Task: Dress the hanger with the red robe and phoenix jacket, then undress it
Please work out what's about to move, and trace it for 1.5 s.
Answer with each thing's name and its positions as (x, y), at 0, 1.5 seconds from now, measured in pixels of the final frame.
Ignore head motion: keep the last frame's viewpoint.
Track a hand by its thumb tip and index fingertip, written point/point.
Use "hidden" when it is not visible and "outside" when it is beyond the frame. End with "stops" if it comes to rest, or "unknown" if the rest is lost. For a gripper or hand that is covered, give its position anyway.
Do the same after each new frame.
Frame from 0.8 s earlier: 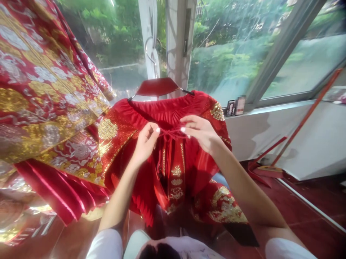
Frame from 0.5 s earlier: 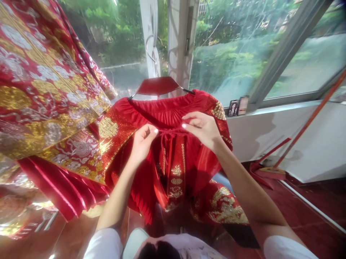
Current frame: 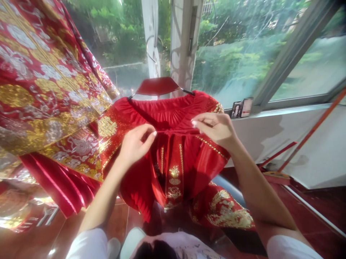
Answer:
right hand: (193, 121)/(191, 122) (214, 92)/(222, 104)

